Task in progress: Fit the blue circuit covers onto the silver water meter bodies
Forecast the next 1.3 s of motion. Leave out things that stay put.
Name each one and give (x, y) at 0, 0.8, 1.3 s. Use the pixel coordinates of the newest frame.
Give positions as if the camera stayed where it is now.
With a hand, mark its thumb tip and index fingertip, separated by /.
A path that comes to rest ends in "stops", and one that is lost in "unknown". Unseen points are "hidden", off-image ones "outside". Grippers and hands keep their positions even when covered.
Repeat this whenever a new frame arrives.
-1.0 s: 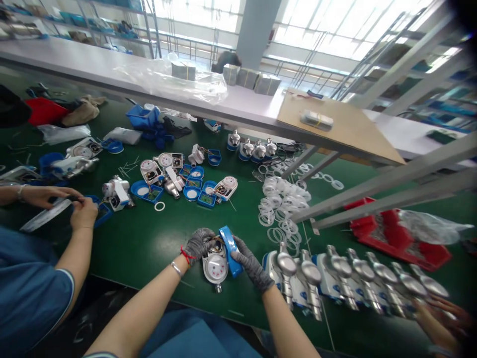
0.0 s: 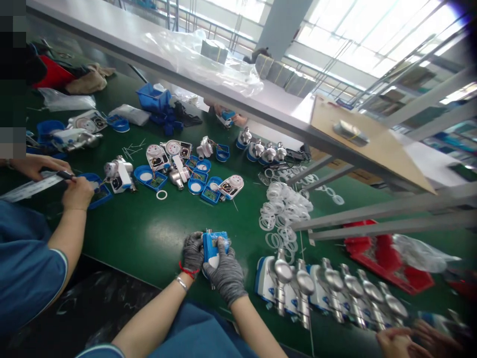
silver water meter body: (212, 259) (219, 264) (237, 266)
blue circuit cover: (215, 250) (218, 256) (238, 264)
left hand: (204, 244)/(211, 239) (139, 203)/(135, 224) (209, 232)/(209, 235)
right hand: (207, 264)/(221, 239) (223, 233)/(212, 237) (252, 256)/(245, 245)

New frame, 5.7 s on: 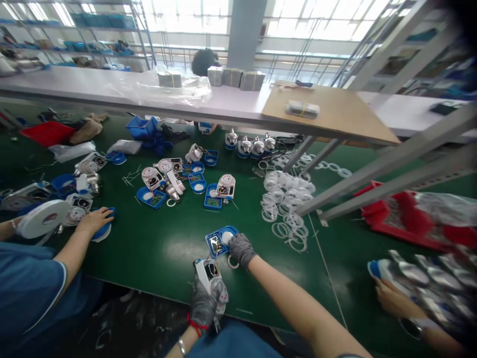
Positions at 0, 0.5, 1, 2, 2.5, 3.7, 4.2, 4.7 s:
silver water meter body: (211, 283) (216, 253) (215, 248) (217, 244) (218, 243) (221, 243) (232, 260) (227, 260)
blue circuit cover: (222, 241) (257, 255) (261, 270) stops
small white tape roll: (233, 262) (258, 291) (251, 272) (240, 243) (251, 243) hidden hidden hidden
translucent white gasket ring: hidden hidden hidden hidden hidden hidden (271, 251) (228, 267)
left hand: (109, 209)/(115, 216) (118, 237)/(124, 236) (233, 243)/(238, 233) (231, 255)/(236, 247) (244, 258)/(245, 244) (224, 241)/(219, 233) (201, 236)/(199, 237) (128, 225)/(122, 231)
right hand: (230, 251)/(229, 249) (259, 268)/(257, 273) (280, 309)/(276, 302) (243, 242)/(242, 244) (254, 240)/(252, 239) (263, 235)/(266, 228) (281, 247)/(273, 253) (239, 258)/(238, 264)

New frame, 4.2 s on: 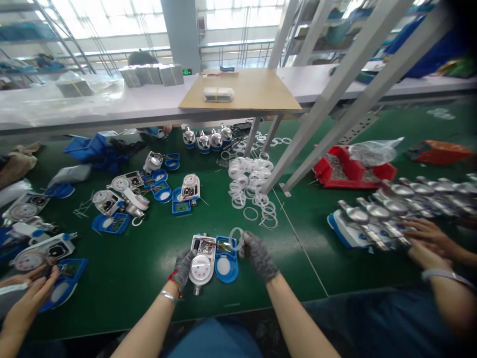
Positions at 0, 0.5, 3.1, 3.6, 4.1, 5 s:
silver water meter body: (201, 262) (197, 263) hidden hidden (193, 273) (193, 272)
blue circuit cover: (227, 260) (227, 260) (201, 258) (197, 259) (196, 258) (194, 262)
translucent white gasket ring: (236, 239) (200, 271) hidden hidden hidden hidden
left hand: (161, 250)/(162, 251) (71, 268)/(65, 278) unknown
right hand: (243, 233)/(239, 240) (208, 257)/(210, 263) (200, 257)/(203, 236) (196, 257)/(201, 236) (196, 256)/(199, 237) (192, 264)/(199, 242)

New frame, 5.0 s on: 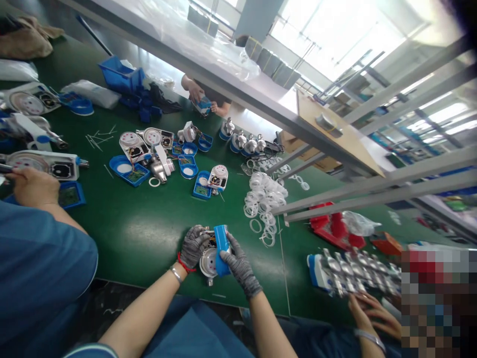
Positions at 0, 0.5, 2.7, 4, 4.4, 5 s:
silver water meter body: (209, 257) (211, 257) (243, 256) (276, 264) (298, 265) (300, 269)
blue circuit cover: (222, 250) (214, 248) (241, 254) (265, 259) (285, 260) (288, 270)
blue circuit cover: (63, 196) (63, 196) (63, 196) (63, 196) (63, 196) (231, 271)
left hand: (207, 240)/(210, 236) (203, 237)/(206, 232) (264, 265)/(254, 240) unknown
right hand: (223, 251)/(227, 233) (205, 260)/(216, 237) unknown

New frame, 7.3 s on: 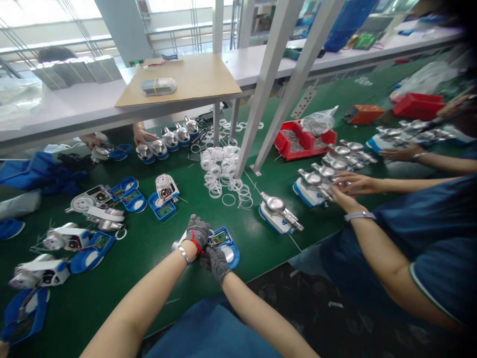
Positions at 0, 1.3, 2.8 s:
silver water meter body: (189, 242) hidden (188, 257)
translucent white gasket ring: (229, 200) (229, 200) (205, 243)
right hand: (206, 246)/(205, 247) (215, 225)/(214, 224) (206, 249)/(202, 248)

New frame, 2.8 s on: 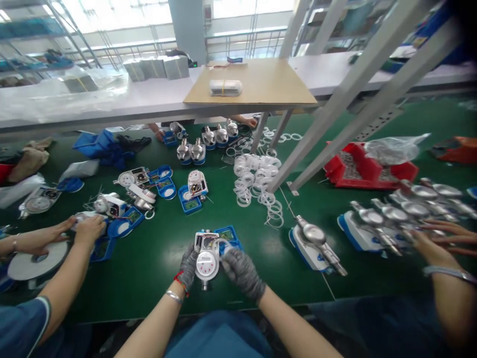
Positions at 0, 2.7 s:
blue circuit cover: (230, 244) (213, 245)
left hand: (200, 244)/(200, 242) (121, 231)/(125, 234)
right hand: (226, 256)/(222, 254) (222, 243)/(218, 231)

